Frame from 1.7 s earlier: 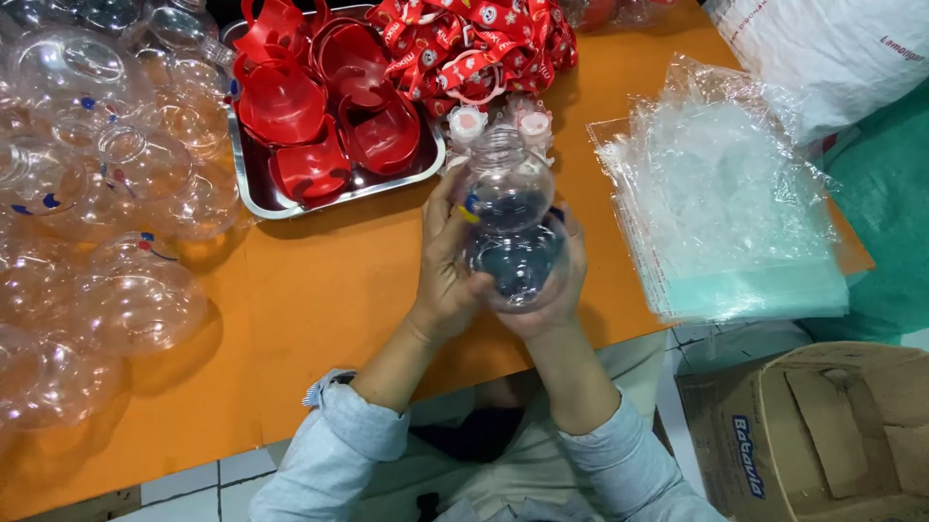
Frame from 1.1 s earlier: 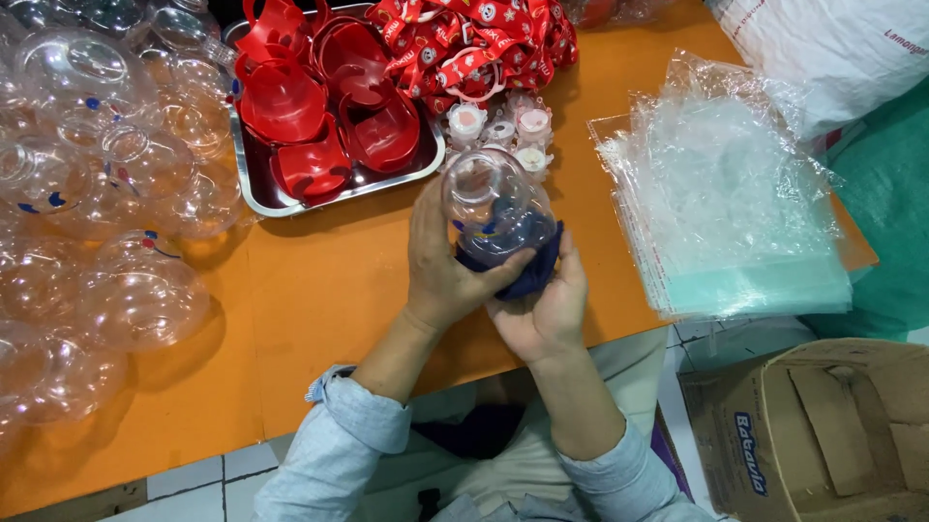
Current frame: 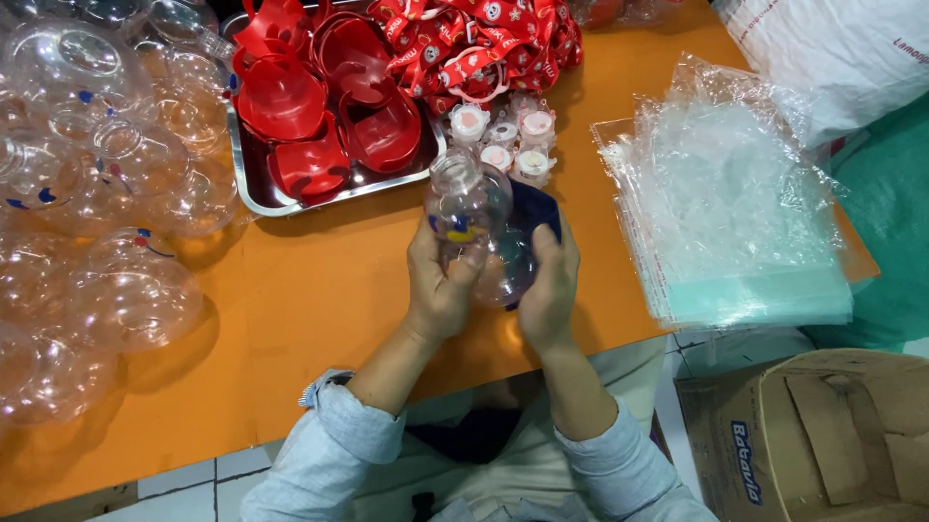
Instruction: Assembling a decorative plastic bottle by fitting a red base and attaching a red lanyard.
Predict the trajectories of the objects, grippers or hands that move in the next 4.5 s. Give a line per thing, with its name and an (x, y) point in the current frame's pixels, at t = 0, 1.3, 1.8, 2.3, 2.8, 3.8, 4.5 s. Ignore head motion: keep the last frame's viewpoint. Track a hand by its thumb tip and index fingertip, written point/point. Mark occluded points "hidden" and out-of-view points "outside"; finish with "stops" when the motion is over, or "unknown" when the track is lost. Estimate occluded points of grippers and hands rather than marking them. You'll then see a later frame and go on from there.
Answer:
clear plastic duck bottle: (482, 225) (486, 213) (487, 228) (462, 220) (433, 257) stops
dark blue cloth: (531, 232) (513, 245) (528, 246) (508, 248) (498, 249) stops
left hand: (482, 243)/(478, 209) (498, 229)/(472, 213) (498, 256)/(461, 196) (481, 255)/(429, 189) (402, 217)/(405, 190) (416, 166)/(409, 162) (391, 152)/(393, 146)
right hand: (535, 232)/(515, 196) (502, 272)/(504, 233) (528, 240)/(518, 228) (505, 248)/(498, 231) (495, 253)/(489, 242) (493, 251)/(484, 247) (490, 253)/(483, 249)

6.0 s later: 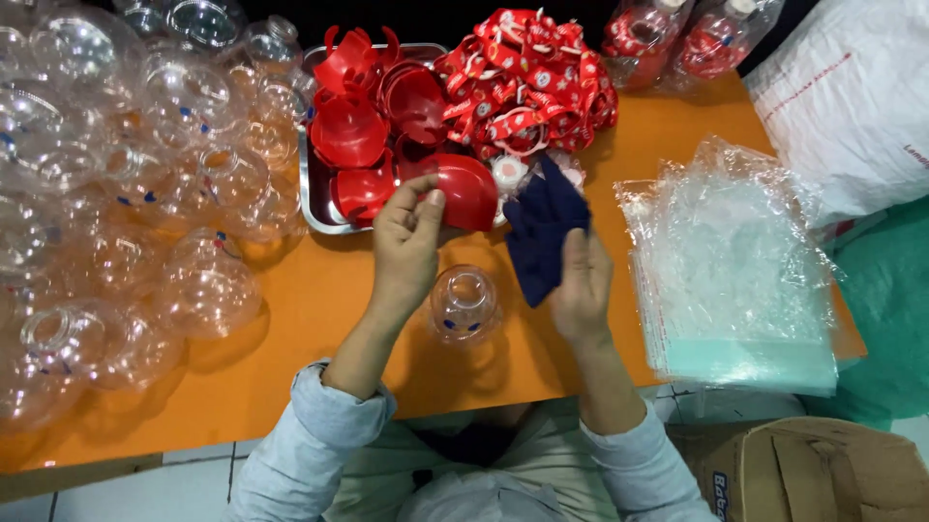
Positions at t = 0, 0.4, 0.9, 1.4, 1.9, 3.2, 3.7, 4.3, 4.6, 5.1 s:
clear plastic duck bottle: (464, 306) (464, 306) (464, 306) (464, 306) (449, 283) stops
dark blue cloth: (544, 228) (534, 154) (537, 166) (564, 193) (571, 255) (533, 289) (542, 297) (572, 344) (528, 376) (532, 394)
red plastic base shell: (462, 193) (519, 198) (517, 208) (522, 234) (530, 293) (537, 333) (532, 333) (535, 351) (507, 370) (520, 400)
left hand: (431, 195)/(439, 180) (499, 210)/(518, 196) (490, 213)/(511, 200) (497, 232)/(505, 205) (481, 303)/(417, 230) (538, 340)/(562, 366) (540, 336)/(538, 378) (531, 374)/(500, 330) (518, 365)/(493, 322) (506, 366)/(528, 355)
right hand: (573, 232)/(532, 192) (557, 177)/(509, 147) (551, 201)/(537, 154) (570, 188)/(546, 192) (577, 250)/(552, 260) (559, 298)/(525, 279) (560, 346)/(542, 300) (572, 349)/(570, 367) (537, 365)/(536, 416) (521, 387)/(526, 356)

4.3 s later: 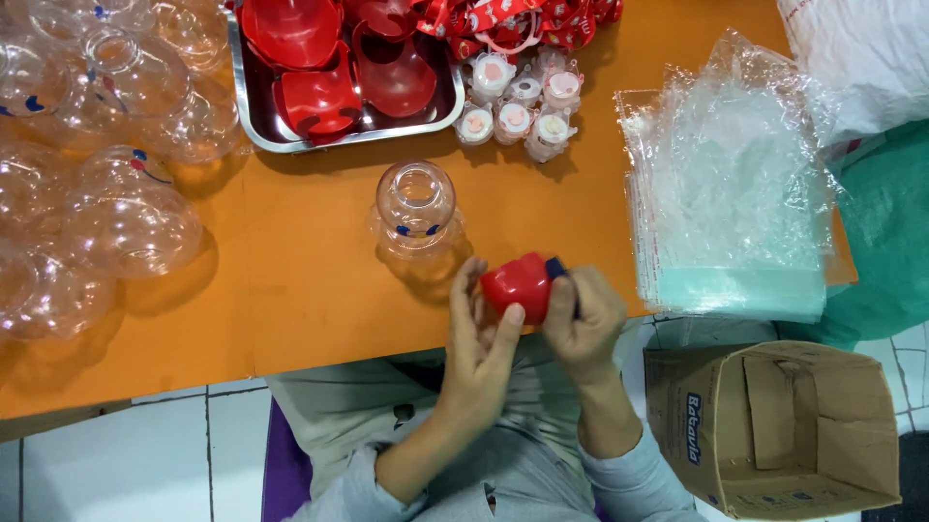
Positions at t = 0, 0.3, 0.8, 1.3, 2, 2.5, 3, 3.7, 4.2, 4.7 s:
dark blue cloth: (559, 278) (509, 315) (513, 332) (495, 344) (493, 332) (477, 338) (451, 328) (462, 331) (477, 320) (472, 319)
red plastic base shell: (517, 289) (484, 310) (499, 340) (496, 339) (484, 332) (460, 336) (459, 329) (463, 329) (460, 323) (471, 320)
left hand: (511, 312)/(478, 264) (498, 302)/(471, 254) (485, 302)/(508, 289) (473, 282)/(509, 287) (469, 279)/(499, 293) (437, 277)/(481, 285) (422, 274)/(464, 278) (426, 281)/(474, 264) (422, 283)/(471, 263) (445, 286)/(486, 262)
right hand: (559, 284)/(555, 303) (519, 302)/(516, 356) (501, 325)/(506, 291) (483, 336)/(467, 324) (487, 301)/(496, 289) (467, 306)/(507, 226) (435, 297)/(489, 212) (447, 305)/(505, 200) (482, 292)/(496, 254) (472, 307)/(473, 291)

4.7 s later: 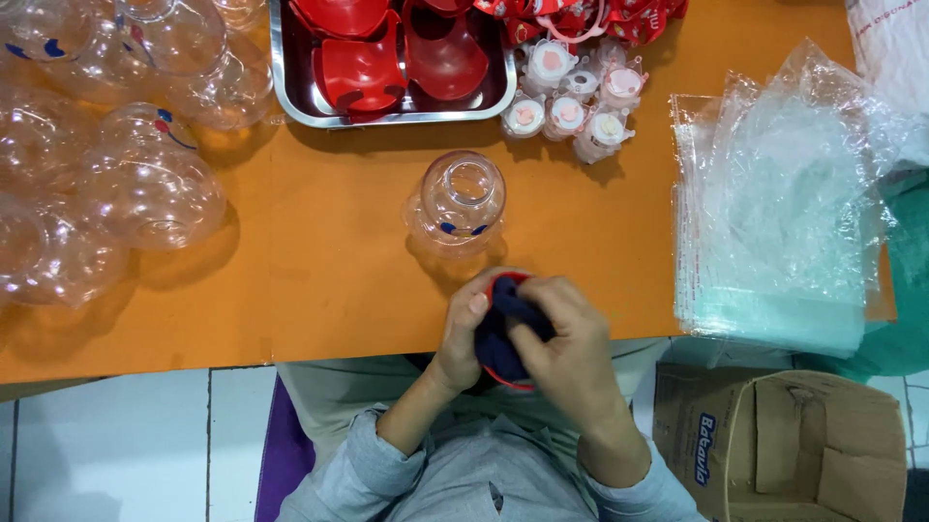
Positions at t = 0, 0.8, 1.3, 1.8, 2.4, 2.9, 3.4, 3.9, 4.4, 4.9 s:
dark blue cloth: (507, 329) (537, 331) (502, 322) (536, 350) (605, 247) (584, 256) (559, 281) (530, 302) (548, 295) (607, 283)
red plastic base shell: (505, 331) (503, 318) (501, 321) (501, 313) (542, 324) (540, 316) (525, 290) (523, 265) (540, 321) (561, 330)
left hand: (482, 293)/(525, 270) (470, 270)/(530, 277) (467, 271)/(525, 278) (471, 266)/(527, 272) (503, 306)/(559, 317) (539, 321)/(561, 290) (515, 259)/(555, 264) (501, 250)/(546, 237) (558, 305)/(571, 306) (554, 335)/(582, 319)
right hand: (507, 317)/(511, 300) (534, 351)/(524, 343) (534, 410)/(494, 303) (505, 370)/(519, 343) (629, 256)/(608, 246) (602, 281)/(595, 255) (523, 362)/(560, 289) (496, 403)/(511, 317) (541, 303)/(551, 264) (620, 260)/(598, 273)

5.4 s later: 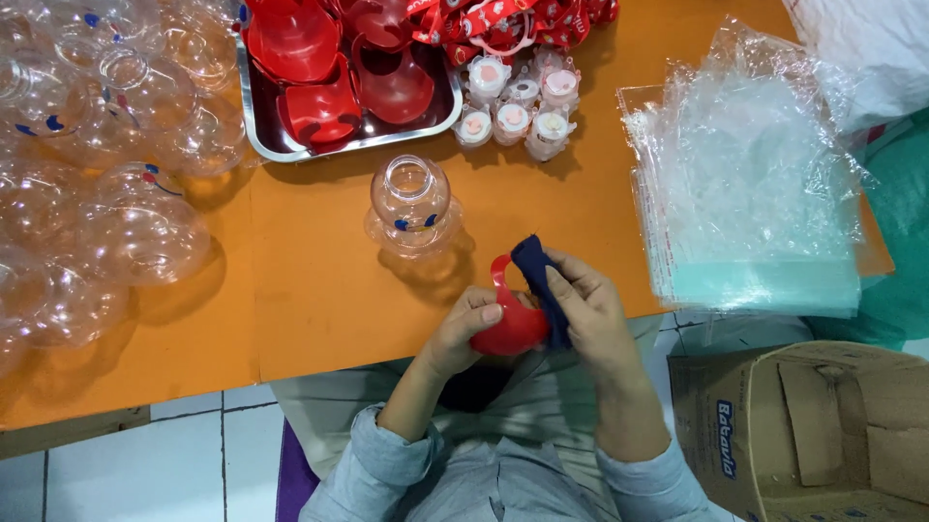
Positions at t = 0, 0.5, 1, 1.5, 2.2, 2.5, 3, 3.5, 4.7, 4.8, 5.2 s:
dark blue cloth: (541, 283) (548, 274) (556, 264) (520, 274) (506, 273) (506, 315) (531, 274) (564, 310) (500, 293) (483, 305) (490, 278)
red plastic base shell: (511, 318) (520, 331) (514, 328) (501, 312) (490, 301) (509, 279) (501, 294) (526, 289) (493, 287) (487, 283) (476, 279)
left hand: (516, 304)/(514, 337) (521, 340)/(535, 341) (506, 321)/(529, 326) (488, 275)/(522, 267) (467, 260)/(511, 240) (463, 254)/(520, 229) (488, 271)/(513, 242) (496, 269)/(518, 259) (468, 265)/(516, 247) (454, 262)/(507, 248) (441, 264)/(486, 253)
right hand: (548, 271)/(531, 255) (564, 257)/(542, 266) (578, 256)/(552, 258) (491, 318)/(515, 249) (495, 317)/(489, 258) (472, 386)/(481, 312) (534, 319)/(537, 255) (566, 300)/(556, 284) (493, 305)/(495, 290) (477, 323)/(467, 304) (483, 279)/(488, 268)

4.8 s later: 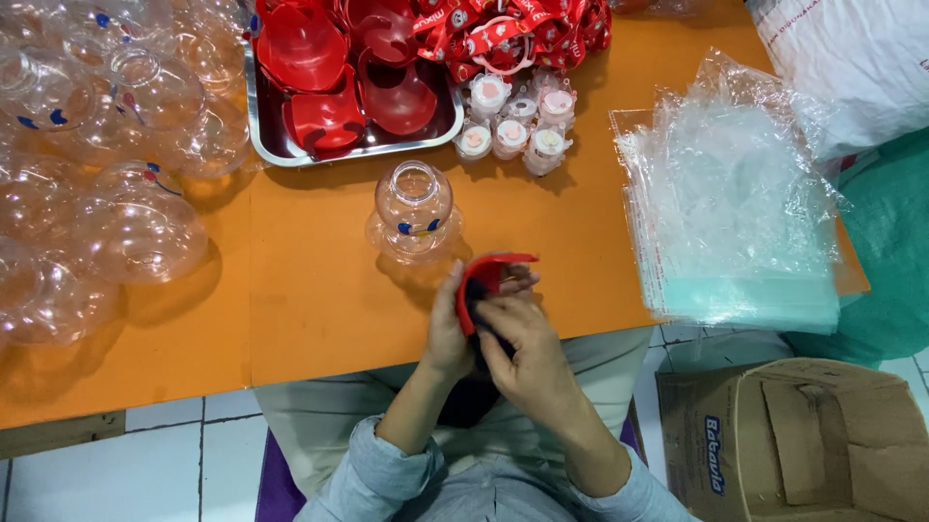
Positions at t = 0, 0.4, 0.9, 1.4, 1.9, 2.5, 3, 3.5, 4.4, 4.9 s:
dark blue cloth: (480, 307) (487, 282) (486, 294) (492, 297) (526, 305) (491, 290) (497, 276) (508, 301) (551, 228) (533, 229)
red plastic base shell: (485, 287) (473, 284) (477, 289) (481, 289) (492, 294) (479, 287) (481, 289) (485, 279) (516, 268) (512, 279)
left hand: (453, 266)/(505, 253) (439, 268)/(483, 259) (447, 269)/(497, 259) (451, 270)/(499, 262) (479, 308)/(472, 249) (448, 280)/(477, 250) (450, 283)/(479, 251) (456, 272)/(479, 241) (496, 265)/(517, 256) (500, 272)/(523, 278)
right hand: (475, 325)/(466, 307) (481, 283)/(486, 273) (468, 291)/(472, 280) (474, 271)/(476, 272) (536, 252)/(529, 265) (477, 259)/(483, 263) (483, 264)/(492, 259) (474, 324)/(478, 284) (563, 269)/(553, 234) (551, 266)/(541, 231)

